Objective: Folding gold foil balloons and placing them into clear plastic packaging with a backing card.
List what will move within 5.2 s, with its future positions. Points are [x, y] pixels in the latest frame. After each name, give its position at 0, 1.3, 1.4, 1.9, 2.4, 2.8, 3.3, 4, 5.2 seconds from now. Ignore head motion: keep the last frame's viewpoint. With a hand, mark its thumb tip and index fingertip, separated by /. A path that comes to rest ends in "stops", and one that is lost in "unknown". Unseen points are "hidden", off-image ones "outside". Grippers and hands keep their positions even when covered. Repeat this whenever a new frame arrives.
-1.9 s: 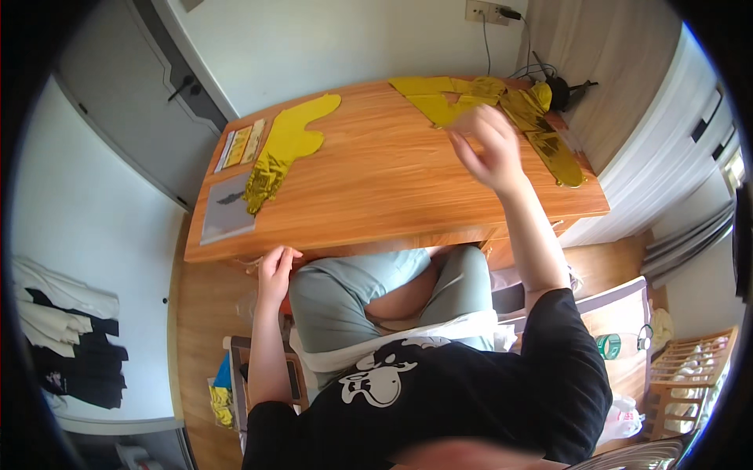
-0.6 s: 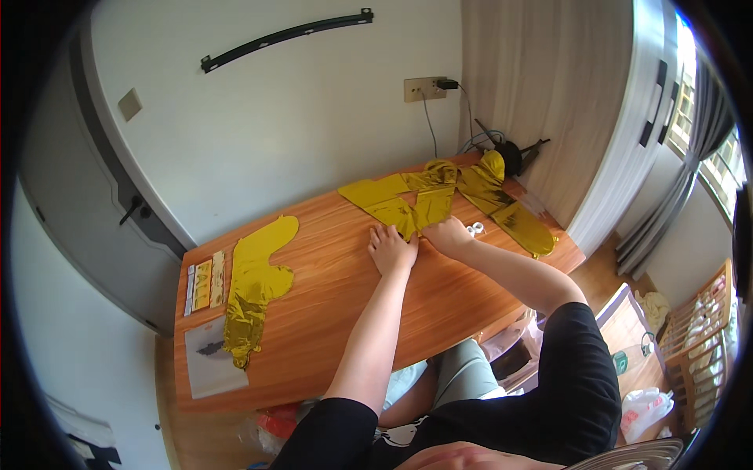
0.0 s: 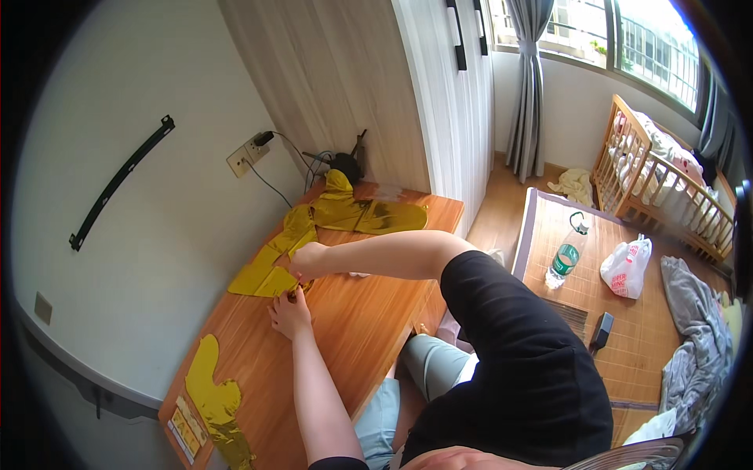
gold foil letter A balloon: [277, 258] [230, 200] [222, 184] [280, 143] [410, 300] [365, 322] [372, 442] [378, 441] [332, 427]
left hand: [300, 288]/[285, 292] [305, 289]/[286, 291] [307, 287]/[288, 288] [296, 287]/[278, 290] outside outside outside outside [359, 444]/[349, 434]
right hand: [303, 282]/[293, 273] [207, 132]/[211, 130] [208, 108]/[213, 104] [240, 114]/[245, 108] [469, 315]/[471, 315] [248, 270]/[245, 273] [332, 421]/[317, 424] [390, 362]/[390, 347] [313, 366]/[300, 353]

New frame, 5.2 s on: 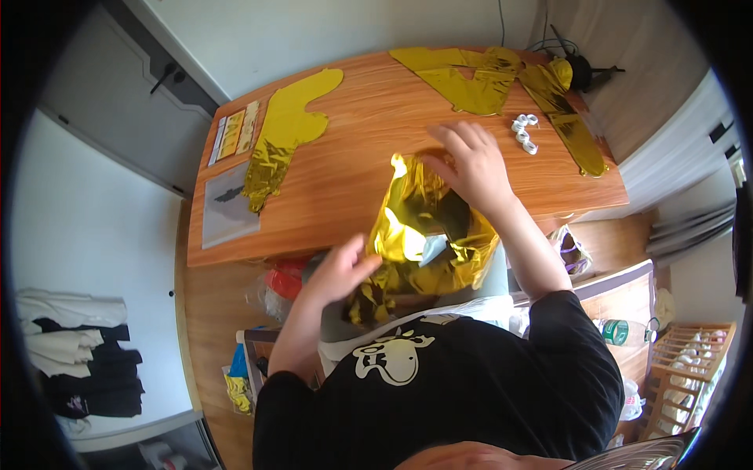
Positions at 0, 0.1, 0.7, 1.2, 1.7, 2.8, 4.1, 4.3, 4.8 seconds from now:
gold foil letter A balloon: [418, 229] [392, 217] [382, 182] [369, 157] stops
gold foil letter F balloon: [284, 129] [284, 129] [284, 129] [284, 129] [288, 127] [418, 93] [399, 151] [406, 152] [406, 152]
left hand: [376, 263]/[377, 247] [360, 225]/[357, 220] [320, 168]/[312, 156] [269, 198]/[243, 194] [271, 200]/[248, 193] [319, 202]/[310, 178] [315, 237]/[304, 209] [300, 234]/[294, 213] [481, 173]/[489, 161]
right hand: [430, 164]/[433, 143] [422, 175]/[424, 154] [423, 165]/[414, 136] [342, 147]/[336, 132] [262, 194]/[267, 186] [424, 162]/[417, 157] [410, 207]/[405, 186] [517, 161]/[519, 148] [582, 158]/[583, 155]

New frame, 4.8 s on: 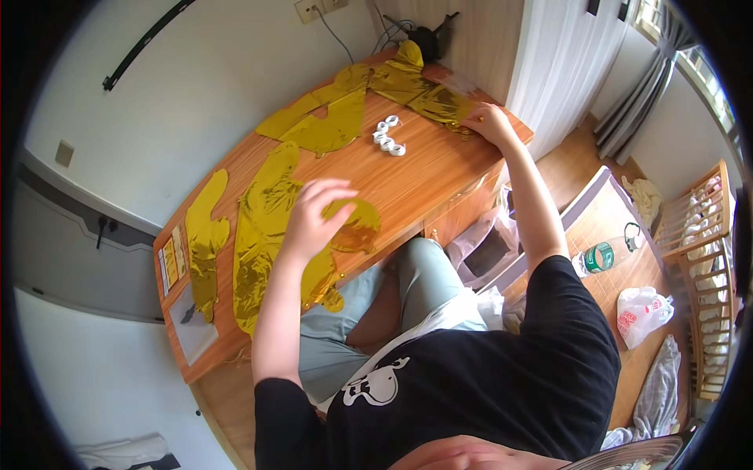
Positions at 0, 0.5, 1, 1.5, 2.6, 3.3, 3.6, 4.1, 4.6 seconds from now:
gold foil letter L balloon: [418, 92] [416, 91] [420, 93] [415, 90] [418, 89] [411, 85] [420, 90] [405, 44] [377, 14]
left hand: [349, 208]/[351, 194] [456, 133]/[450, 125] [457, 131]/[451, 129] [451, 112]/[440, 119] [457, 120]/[450, 115] [457, 116]/[449, 104] [454, 131]/[442, 117] [458, 128]/[442, 118] [392, 83]/[410, 73]
right hand: [466, 123]/[467, 119] [458, 122]/[463, 119] [461, 108]/[466, 114] [466, 113]/[466, 108] [470, 113]/[469, 110] [463, 113]/[467, 109] [464, 99]/[468, 97] [439, 2]/[445, 2] outside

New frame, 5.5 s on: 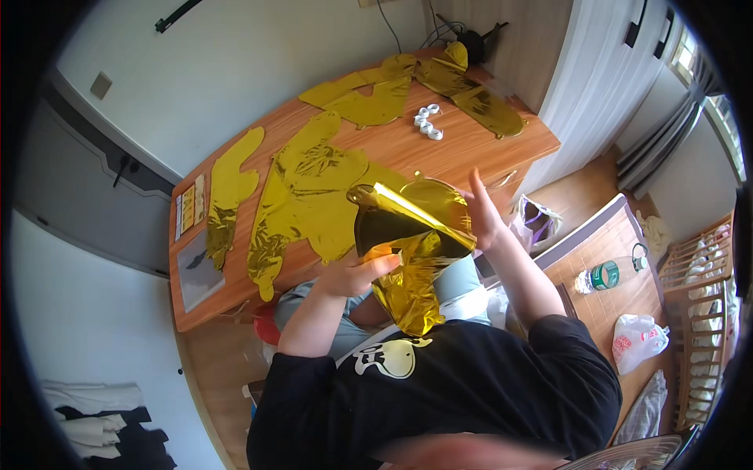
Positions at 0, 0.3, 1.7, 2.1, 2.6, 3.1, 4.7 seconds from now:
gold foil letter L balloon: [412, 235] [408, 211] [416, 218] [423, 231] [410, 291] [404, 337] [338, 188]
left hand: [393, 257]/[408, 241] [375, 276]/[376, 247] [329, 254]/[333, 248] [333, 266]/[330, 261] [341, 316]/[336, 315] [328, 363]/[323, 367] [276, 156]/[273, 157]
right hand: [469, 169]/[424, 180] [461, 165]/[460, 147] [491, 175]/[485, 168] [509, 190]/[505, 181] [509, 269]/[506, 265] [509, 320]/[507, 319] [342, 99]/[344, 94]

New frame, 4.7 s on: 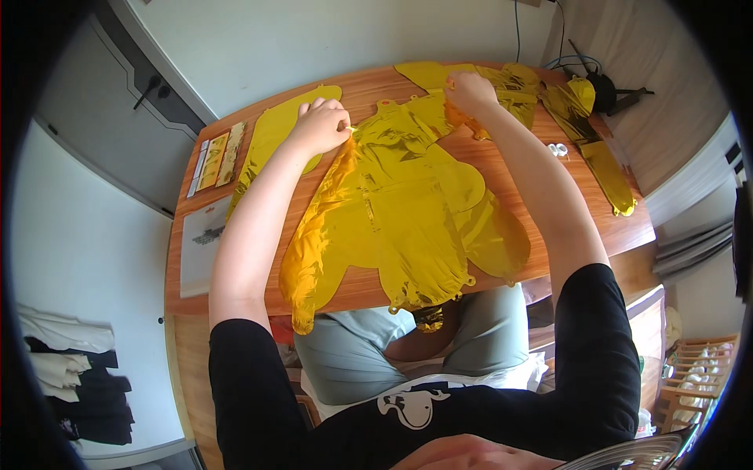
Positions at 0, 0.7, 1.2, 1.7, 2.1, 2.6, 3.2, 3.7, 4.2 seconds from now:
left hand: [348, 131]/[343, 131] [375, 206]/[359, 161] [375, 212]/[365, 164] [378, 212]/[363, 161] [363, 192]/[348, 152] [344, 230]/[341, 174] [352, 232]/[343, 169] [371, 230]/[368, 167] [370, 197]/[352, 150]
right hand: [449, 89]/[452, 84] [472, 187]/[463, 167] [468, 199]/[458, 178] [470, 198]/[458, 177] [469, 197]/[460, 176] [467, 201]/[455, 177] [466, 205]/[454, 183] stops

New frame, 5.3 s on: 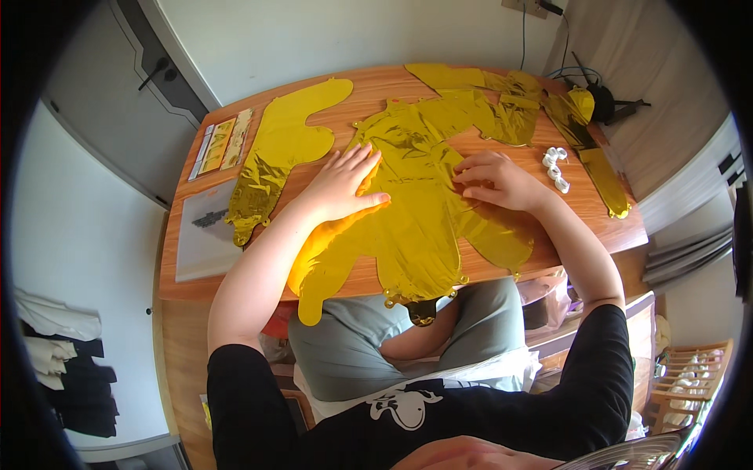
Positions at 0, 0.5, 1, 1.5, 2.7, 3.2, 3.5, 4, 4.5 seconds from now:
right hand: [470, 196]/[462, 178] [451, 105]/[470, 95] [442, 105]/[453, 93] [388, 108]/[405, 80] [409, 127]/[405, 117] [401, 129]/[404, 118] [398, 132]/[403, 115] [392, 140]/[403, 106] [462, 162]/[474, 148]

